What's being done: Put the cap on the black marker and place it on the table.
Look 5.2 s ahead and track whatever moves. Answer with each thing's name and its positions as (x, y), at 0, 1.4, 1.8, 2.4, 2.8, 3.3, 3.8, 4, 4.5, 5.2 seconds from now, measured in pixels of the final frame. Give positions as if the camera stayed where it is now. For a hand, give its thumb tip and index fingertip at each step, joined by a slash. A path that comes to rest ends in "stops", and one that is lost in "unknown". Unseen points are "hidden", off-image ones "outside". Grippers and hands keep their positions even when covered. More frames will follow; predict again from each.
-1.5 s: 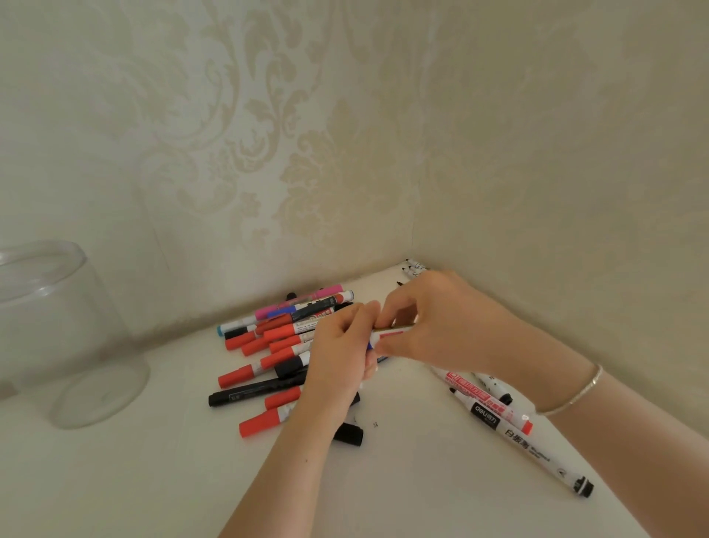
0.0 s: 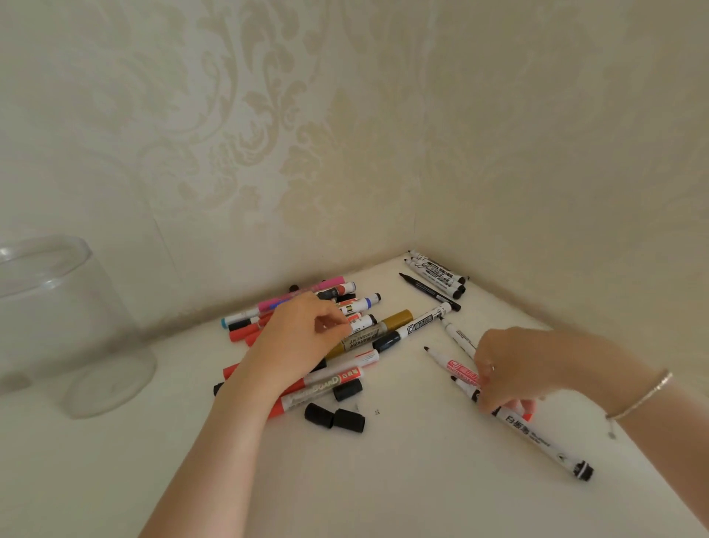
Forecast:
white marker with blue cap: (341, 308) (321, 308) stops
white Deli marker with black label: (523, 429) (422, 333) (425, 316) (428, 342) (435, 345) (413, 345) (457, 307) (507, 326) (496, 354) (496, 354)
black marker cap: (348, 389) (359, 296) (362, 298) (368, 327) (368, 328) (392, 311) (412, 297) (476, 319) (457, 328) (457, 328)
black marker cap: (319, 415) (319, 415) (319, 415) (319, 415) (319, 415) (319, 415) (319, 415) (319, 415) (319, 415) (370, 384)
left hand: (351, 326)/(354, 325) (355, 289)/(366, 283) (374, 304)/(368, 283) (383, 338)/(396, 320) (394, 333)/(396, 336) (394, 320)/(380, 339) (386, 298)/(384, 300) (345, 306)/(350, 316) (308, 339)/(324, 343) (346, 398)/(364, 407)
right hand: (485, 406)/(497, 401) (401, 309)/(379, 301) (412, 303)/(389, 290) (415, 337)/(392, 332) (402, 344)/(392, 337) (393, 340)/(391, 320) (441, 309)/(456, 312) (504, 327)/(514, 329) (370, 369)/(373, 370) (391, 384)/(384, 374)

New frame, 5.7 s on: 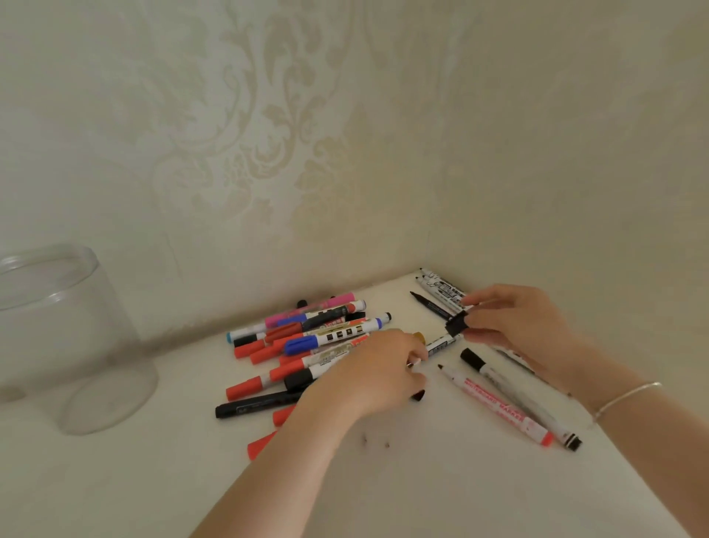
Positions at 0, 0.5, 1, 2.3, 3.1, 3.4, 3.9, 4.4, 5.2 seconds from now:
thick white marker with black print: (518, 362) (518, 362) (511, 315) (482, 304) (497, 291) (489, 301) (484, 310) (472, 329) (511, 315)
black marker cap: (456, 323) (420, 311) (418, 309) (412, 312) (413, 298) (416, 294) (424, 295) (408, 316) (482, 302)
black marker cap: (417, 394) (428, 367) stops
left hand: (424, 372)/(433, 347) (431, 314)/(430, 303) (431, 315)/(426, 302) (428, 322)/(432, 303) (430, 310)/(420, 297) (425, 294)/(419, 283) (418, 288)/(420, 292) (438, 313)/(431, 331) (418, 313)/(423, 315)
right hand: (468, 323)/(461, 311) (496, 306)/(490, 302) (502, 328)/(506, 323) (474, 314)/(468, 310) (489, 304)/(486, 300) (481, 318)/(475, 311) (472, 324)/(468, 318) (447, 339)/(433, 335) (500, 310)/(512, 333)

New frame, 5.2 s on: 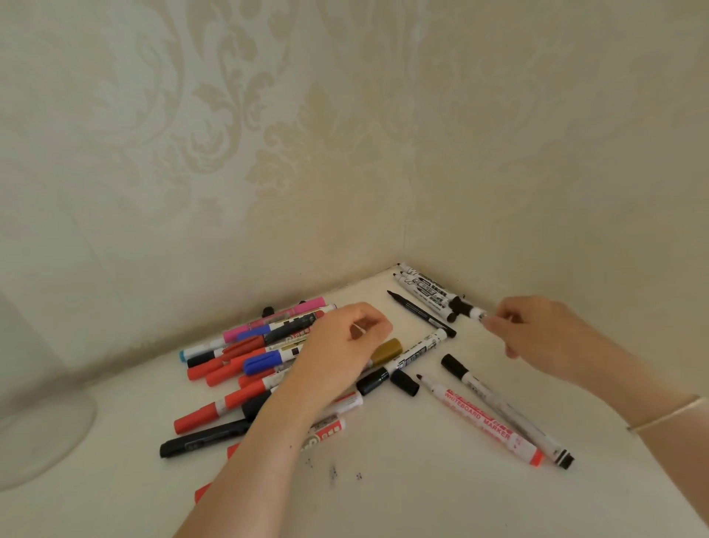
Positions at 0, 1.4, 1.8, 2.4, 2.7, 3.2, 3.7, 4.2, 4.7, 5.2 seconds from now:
thick white marker with black print: (493, 322) (521, 386) stops
black marker cap: (461, 306) (488, 343) stops
black marker cap: (404, 383) (368, 298) (356, 293) (342, 287) (331, 284) (327, 280) (328, 280) (348, 299) hidden hidden
slim white marker with black tip: (424, 291) hidden (411, 279) (406, 271) (389, 290) (386, 289) (394, 285) (396, 296) (387, 302) (375, 304)
thin black pen: (421, 314) (416, 287) (407, 316) stops
left hand: (391, 321)/(397, 322) (364, 296)/(380, 281) (357, 293)/(370, 286) (341, 288)/(354, 282) (333, 287)/(344, 281) (326, 281)/(342, 274) (343, 283)/(336, 270) (362, 309)/(365, 287) (364, 295)/(369, 306) (360, 286)/(366, 304)
right hand: (481, 312)/(495, 337) (417, 294)/(418, 290) (429, 289)/(424, 291) (396, 270)/(384, 260) (368, 291)/(351, 287) (375, 293)/(354, 284) (382, 286)/(360, 276) (387, 297)/(364, 286) (379, 310)/(369, 300) (368, 298)/(355, 292)

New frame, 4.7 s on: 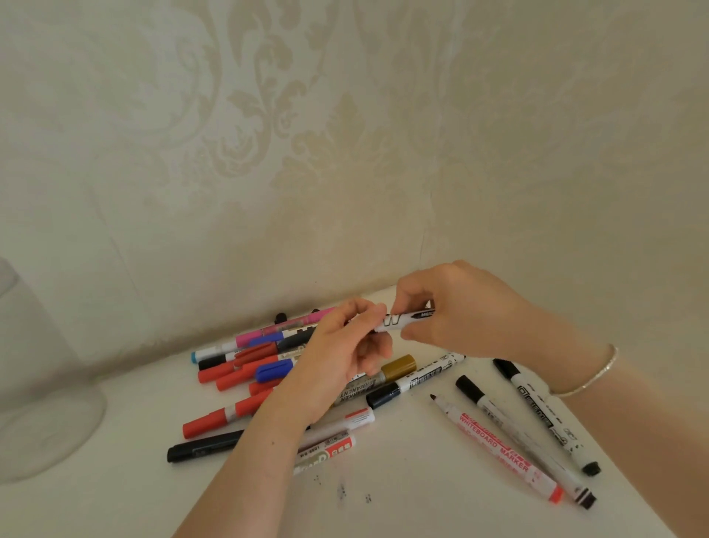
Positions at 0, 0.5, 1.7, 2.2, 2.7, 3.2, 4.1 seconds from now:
white marker with blue cap: (282, 367) (282, 367) (282, 367) (282, 367) (264, 391) (266, 392) (271, 384)
slim white marker with black tip: (405, 318) (393, 319) (340, 348) stops
gold paint marker: (371, 382) (371, 382) (371, 382) (371, 382) (366, 405) (373, 402) (364, 388)
white marker with glossy black cap: (417, 378) (417, 378) (411, 397) (459, 367) stops
whiteboard marker with red cap: (321, 455) (321, 455) (321, 455) (347, 449) (347, 489) (421, 437) (370, 438)
white marker with red cap: (338, 426) (338, 426) (338, 426) (357, 423) (424, 407) (421, 416) (398, 407)
thick all-black marker: (208, 446) (208, 446) (208, 446) (208, 446) (208, 446) (242, 511) (244, 483)
white marker with black cap and bold label: hidden hidden (324, 392) (324, 392) (307, 421) (303, 433) hidden
left hand: (385, 310)/(388, 322) (381, 300)/(386, 320) (278, 421)/(304, 396) (277, 419)/(288, 393) (267, 327)/(283, 299) (272, 331)/(278, 332) (316, 311)/(310, 324)
right hand: (399, 326)/(389, 315) (389, 313)/(375, 306) (408, 429)/(385, 381) (370, 420)/(352, 414) (281, 428)/(273, 363) (248, 462)/(281, 404) (292, 381)/(267, 354)

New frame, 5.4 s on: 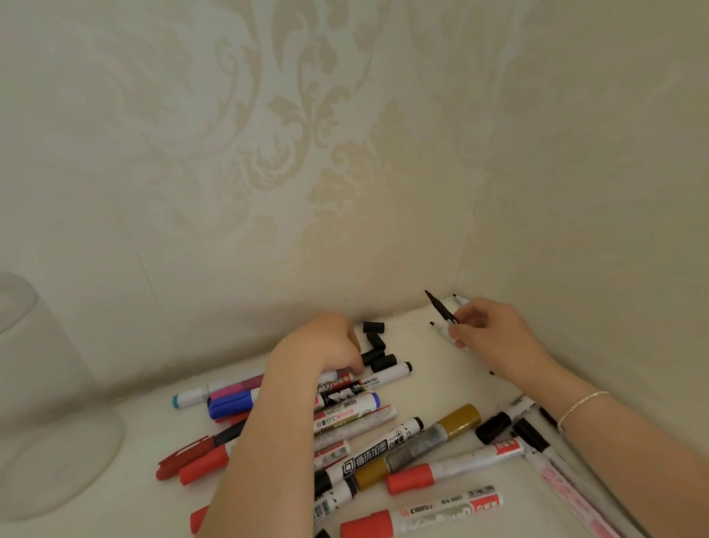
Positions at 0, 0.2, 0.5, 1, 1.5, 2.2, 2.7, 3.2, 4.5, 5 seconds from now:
thin black pen: (455, 326) (461, 331) (474, 329) (470, 312) (449, 300) (447, 308) (440, 310) (460, 391) (459, 408) (459, 408)
slim black pen cap: (372, 356) (388, 354) (394, 329) (405, 296) (400, 284) (411, 307) (421, 307) (425, 405) (416, 415) (416, 415)
slim white marker with black lettering: (445, 332) (445, 332) (445, 332) (445, 332) (445, 332) (445, 332) (445, 332) (445, 332) (455, 295) (458, 287)
small black marker cap: (383, 363) (383, 363) (383, 363) (383, 363) (383, 363) (383, 363) (383, 363) (390, 365) (394, 286) (392, 260)
left hand: (360, 368)/(358, 356) (372, 360)/(375, 353) (390, 343)/(400, 318) (412, 293)/(414, 275) (409, 296)/(413, 275) (426, 291)/(425, 311) (432, 284)/(439, 309) (390, 357)/(393, 355) (403, 296)/(411, 279) (397, 261)/(405, 241)
right hand: (447, 323)/(450, 323) (451, 322)/(447, 320) (463, 313)/(444, 314) (454, 296)/(432, 286) (445, 297)/(425, 289) (417, 308)/(426, 306) (426, 311)/(427, 304) (466, 395)/(444, 397) (441, 294)/(434, 296) (442, 288)/(428, 285)

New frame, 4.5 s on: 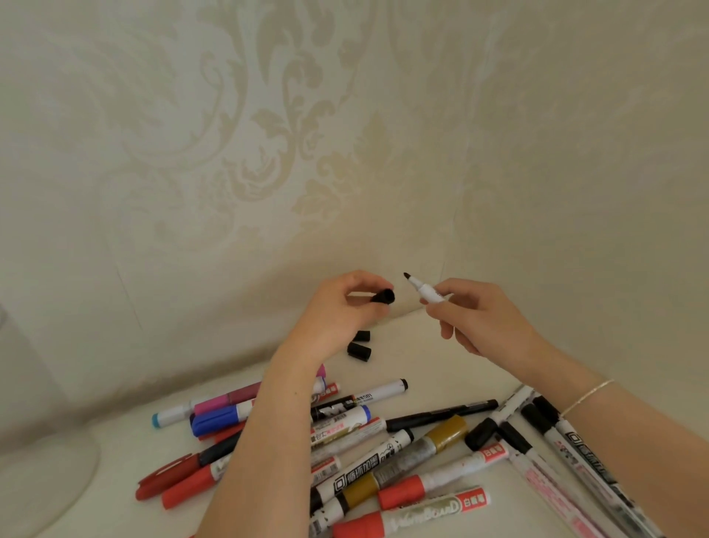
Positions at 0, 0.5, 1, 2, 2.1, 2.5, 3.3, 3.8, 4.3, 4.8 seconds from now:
slim white marker with black lettering: (441, 303) (444, 296) (439, 310) (429, 323) (435, 336) (444, 369) stops
small black marker cap: (383, 296) (380, 271) (382, 291) (394, 307) (407, 316) (396, 351) stops
slim white marker with red logo: hidden hidden hidden hidden hidden (454, 310) (448, 287) (438, 278) stops
small black marker cap: (359, 352) (359, 352) (359, 352) hidden hidden hidden (366, 347) (376, 268) (372, 252) (374, 246)
left hand: (390, 304)/(397, 288) (384, 270)/(391, 251) (391, 301)/(401, 282) (415, 305)/(407, 327) (428, 309)/(423, 329) (379, 332)/(374, 315) (368, 351)/(364, 342) (387, 282)/(381, 261) (367, 244)/(377, 245) (368, 237)/(380, 239)
right hand: (427, 302)/(420, 304) (428, 297)/(414, 294) (428, 314)/(414, 314) (406, 328)/(422, 323) (414, 341)/(434, 338) (429, 334)/(459, 353) (440, 292)/(443, 288) (421, 280)/(407, 269) stops

